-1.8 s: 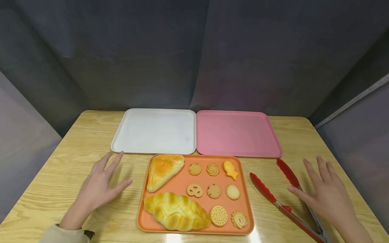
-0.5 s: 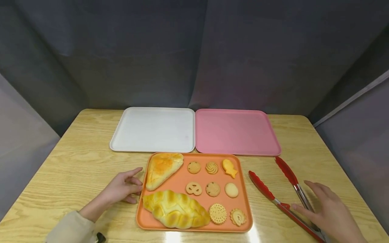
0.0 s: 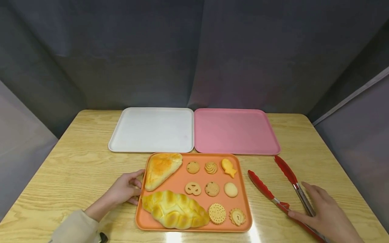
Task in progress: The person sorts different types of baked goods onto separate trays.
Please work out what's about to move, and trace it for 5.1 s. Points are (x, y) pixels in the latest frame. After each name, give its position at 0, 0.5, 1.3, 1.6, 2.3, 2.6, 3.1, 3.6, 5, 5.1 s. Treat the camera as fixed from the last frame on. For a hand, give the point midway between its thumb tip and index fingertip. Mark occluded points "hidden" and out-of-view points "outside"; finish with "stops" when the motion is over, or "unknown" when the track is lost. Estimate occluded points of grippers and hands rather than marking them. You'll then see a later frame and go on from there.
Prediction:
red and steel tongs: (289, 199) (289, 199) (289, 197) (288, 197) (284, 195) (279, 192) (270, 190) (262, 187) (260, 182) (260, 180)
right hand: (298, 195) (296, 198) (298, 195) (296, 194) (289, 192) (285, 191) (274, 189) (266, 186) (264, 182) (264, 181)

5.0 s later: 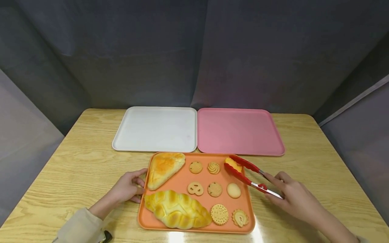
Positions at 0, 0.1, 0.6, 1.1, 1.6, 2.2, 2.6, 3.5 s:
red and steel tongs: (263, 183) (263, 182) (264, 174) (261, 160) (255, 145) (248, 131) (242, 126) (229, 120)
fish-shaped cookie: (233, 165) (234, 164) (235, 155) (233, 141) (229, 127) (224, 115) (221, 111) (212, 110)
right hand: (267, 183) (267, 182) (267, 173) (264, 160) (261, 147) (253, 133) (248, 127) (234, 123)

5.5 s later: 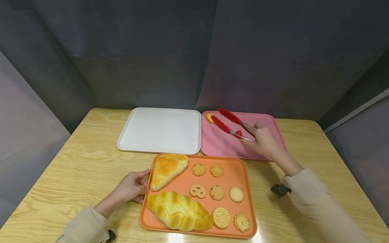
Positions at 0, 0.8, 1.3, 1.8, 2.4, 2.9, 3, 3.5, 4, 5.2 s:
red and steel tongs: (240, 131) (254, 144) (263, 161) (273, 179) (265, 189) (258, 187) (256, 187) (251, 185) (251, 184) (251, 170)
swirl butter cookie: (216, 171) (216, 171) (216, 171) (216, 171) (216, 171) (216, 171) (216, 171) (216, 171) (217, 169) (217, 155)
right hand: (247, 133) (259, 148) (270, 164) (278, 180) (270, 187) (261, 186) (260, 186) (254, 185) (255, 184) (257, 170)

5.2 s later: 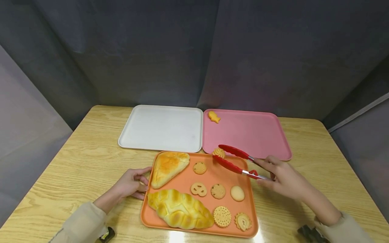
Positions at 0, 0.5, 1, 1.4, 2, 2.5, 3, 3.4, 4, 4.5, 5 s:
red and steel tongs: (253, 169) (251, 161) (248, 152) (245, 145) (241, 139) (238, 137) (236, 138) (241, 139) (253, 148) (262, 161) (261, 170)
swirl butter cookie: (219, 154) (218, 145) (217, 138) (216, 133) (216, 128) (214, 128) stops
right hand: (259, 169) (257, 162) (254, 154) (250, 147) (248, 140) (245, 139) (243, 139) (247, 140) (259, 151) (267, 163) (265, 171)

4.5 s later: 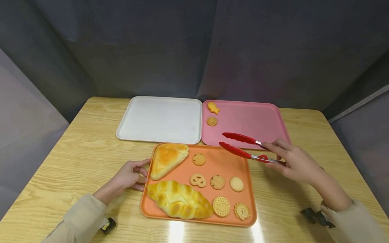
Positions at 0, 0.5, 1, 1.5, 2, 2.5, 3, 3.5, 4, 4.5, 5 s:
red and steel tongs: (262, 153) (261, 162) (250, 166) (240, 166) (233, 165) (233, 165) (233, 165) (235, 162) (240, 157) (244, 151) (245, 144)
round chocolate chip cookie: (199, 159) (199, 159) (199, 159) (199, 159) (199, 159) (199, 159) (199, 158) (200, 155) (206, 148) (210, 141) (212, 135)
right hand: (266, 155) (265, 163) (255, 166) (244, 164) (238, 162) (239, 163) (239, 163) (241, 161) (246, 157) (250, 151) (251, 145)

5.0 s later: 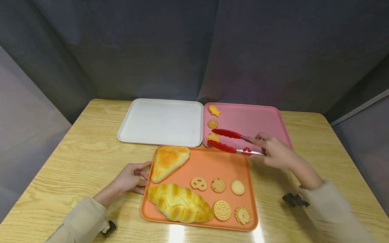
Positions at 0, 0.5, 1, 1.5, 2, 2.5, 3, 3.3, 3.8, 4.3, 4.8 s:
red and steel tongs: (246, 146) (244, 143) (243, 142) (243, 142) (251, 147) (260, 153) (270, 163) (276, 171) (281, 183) (284, 194) (285, 197)
right hand: (252, 148) (250, 144) (248, 143) (249, 142) (257, 147) (266, 154) (274, 164) (279, 170) (286, 181) (287, 189) (289, 193)

